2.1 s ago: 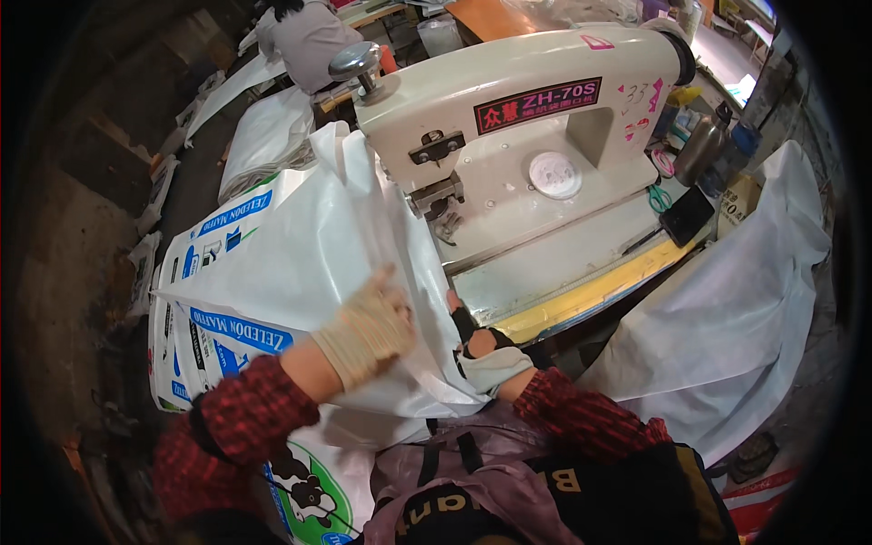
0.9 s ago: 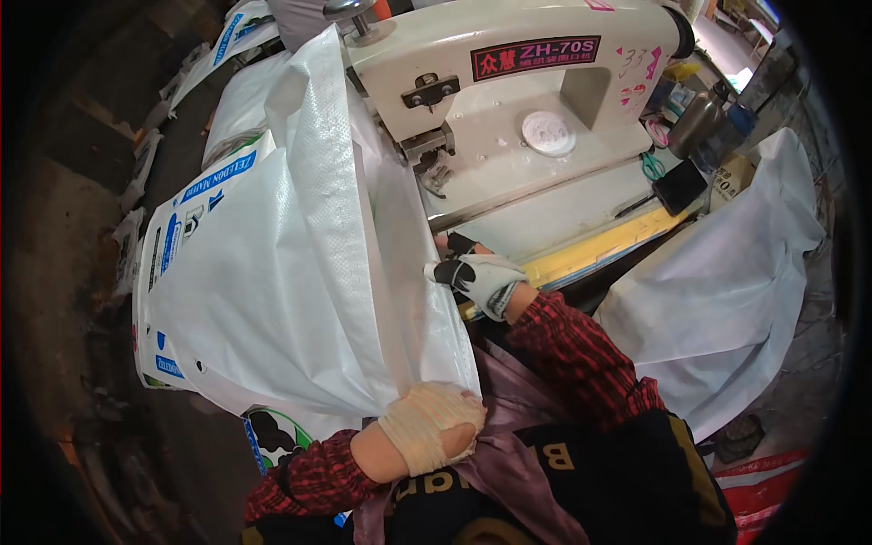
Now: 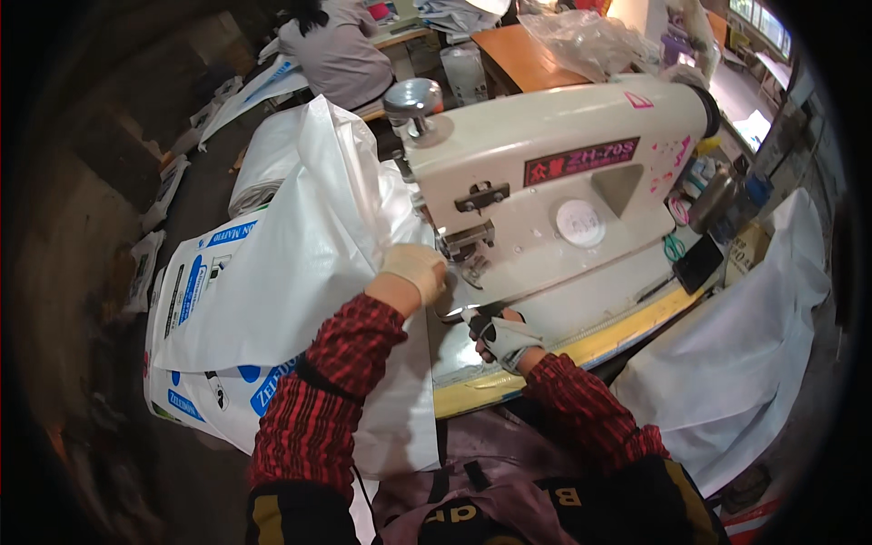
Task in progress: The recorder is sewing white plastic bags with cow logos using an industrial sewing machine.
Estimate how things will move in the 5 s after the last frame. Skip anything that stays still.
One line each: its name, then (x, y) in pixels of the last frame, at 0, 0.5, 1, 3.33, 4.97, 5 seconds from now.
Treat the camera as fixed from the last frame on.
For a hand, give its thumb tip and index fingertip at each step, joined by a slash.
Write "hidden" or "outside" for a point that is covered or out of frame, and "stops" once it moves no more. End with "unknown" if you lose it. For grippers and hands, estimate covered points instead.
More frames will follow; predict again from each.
white plastic bag with cow logo: (293, 259) (230, 315) (205, 408) (336, 496) (335, 519) (335, 519)
white plastic bag with cow logo: (252, 395) (252, 395) (252, 395) (252, 395) (273, 347) (272, 350)
left hand: (435, 285)/(427, 277) (215, 389)/(199, 377) (227, 445)/(243, 450) outside (244, 344)/(254, 348) (241, 347)/(248, 346)
right hand: (470, 317)/(475, 331) (435, 297)/(428, 265) (360, 299)/(313, 280) (431, 405)/(423, 399) (432, 382)/(438, 370) (436, 390)/(440, 377)

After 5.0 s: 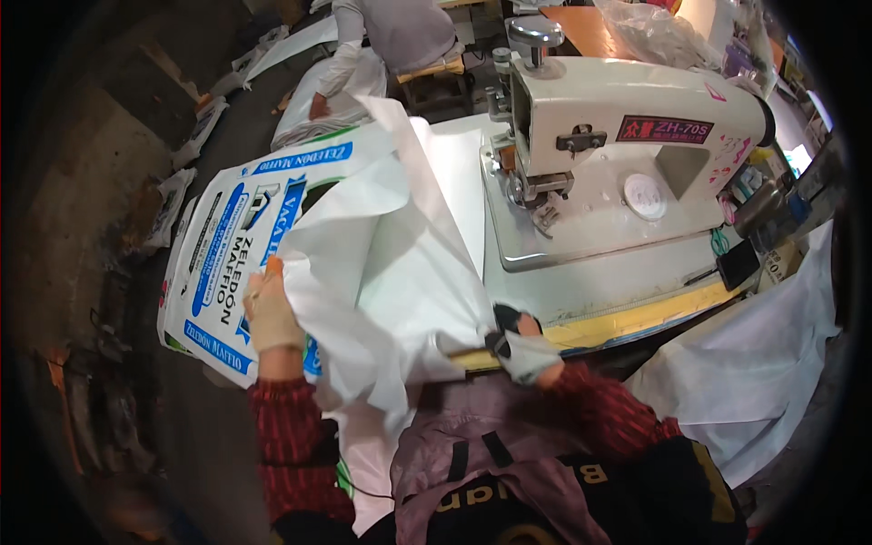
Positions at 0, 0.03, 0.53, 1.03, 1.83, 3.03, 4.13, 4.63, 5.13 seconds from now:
white plastic bag with cow logo: (341, 259) (342, 261) (338, 292) (305, 303) (352, 290) (405, 234) (397, 249) (403, 235) (420, 269)
left hand: (291, 264)/(299, 271) (288, 265)/(294, 267) (233, 307)/(233, 287) (160, 362)/(154, 359) (300, 159)/(322, 165) (488, 193)/(473, 184) (515, 438)/(511, 420) (432, 357)/(430, 351) (519, 477)/(517, 459)
right hand: (488, 330)/(491, 320) (491, 339)/(494, 327) (488, 358)/(495, 332) (454, 241)/(448, 218) (506, 326)/(488, 311) (546, 402)/(544, 385) (521, 249)/(526, 228) (525, 337)/(522, 306) (535, 352)/(544, 317)

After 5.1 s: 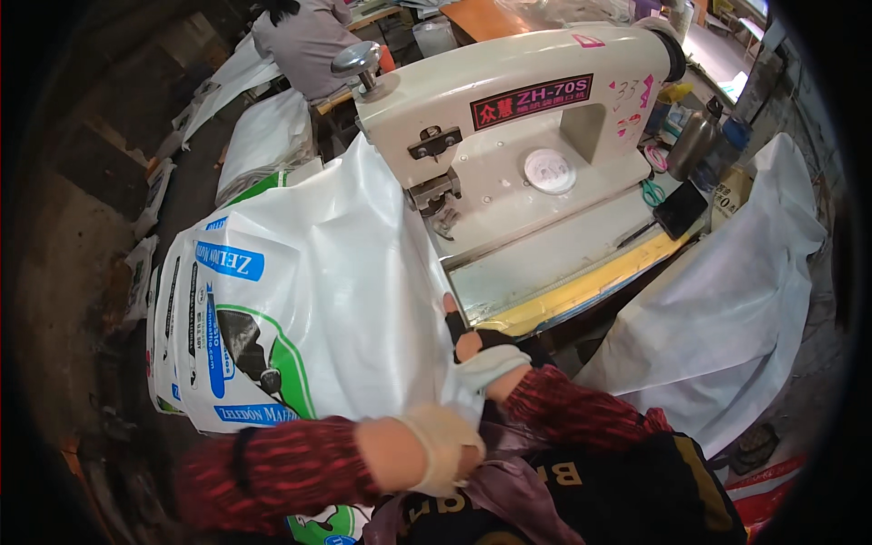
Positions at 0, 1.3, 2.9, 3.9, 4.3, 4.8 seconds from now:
white plastic bag with cow logo: (320, 307) (299, 256) (216, 274) (218, 426) (228, 529) (303, 509)
left hand: (452, 478)/(450, 461) (369, 359)/(363, 360) (184, 337)/(160, 316) outside outside outside
right hand: (464, 352)/(464, 316) (447, 320)/(452, 305) (307, 311)/(289, 269) (368, 20)/(359, 33) (276, 368)/(265, 362) (375, 414)/(379, 405)

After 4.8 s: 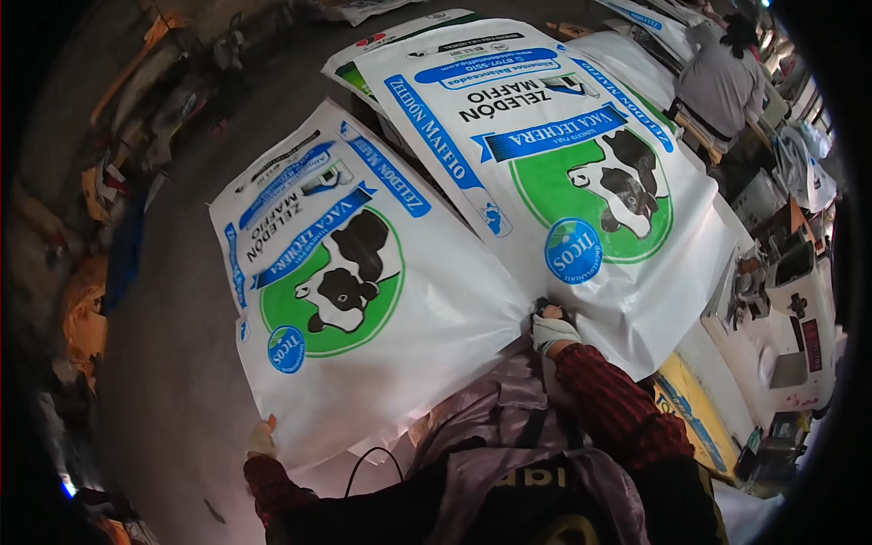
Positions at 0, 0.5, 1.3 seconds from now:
white plastic bag with cow logo: (354, 293) (396, 308) (446, 296)
left hand: (276, 423)/(272, 427) (344, 455)/(346, 455) (594, 217)/(592, 172)
right hand: (532, 324)/(537, 321) (559, 332)/(562, 325) (604, 382)/(607, 385)

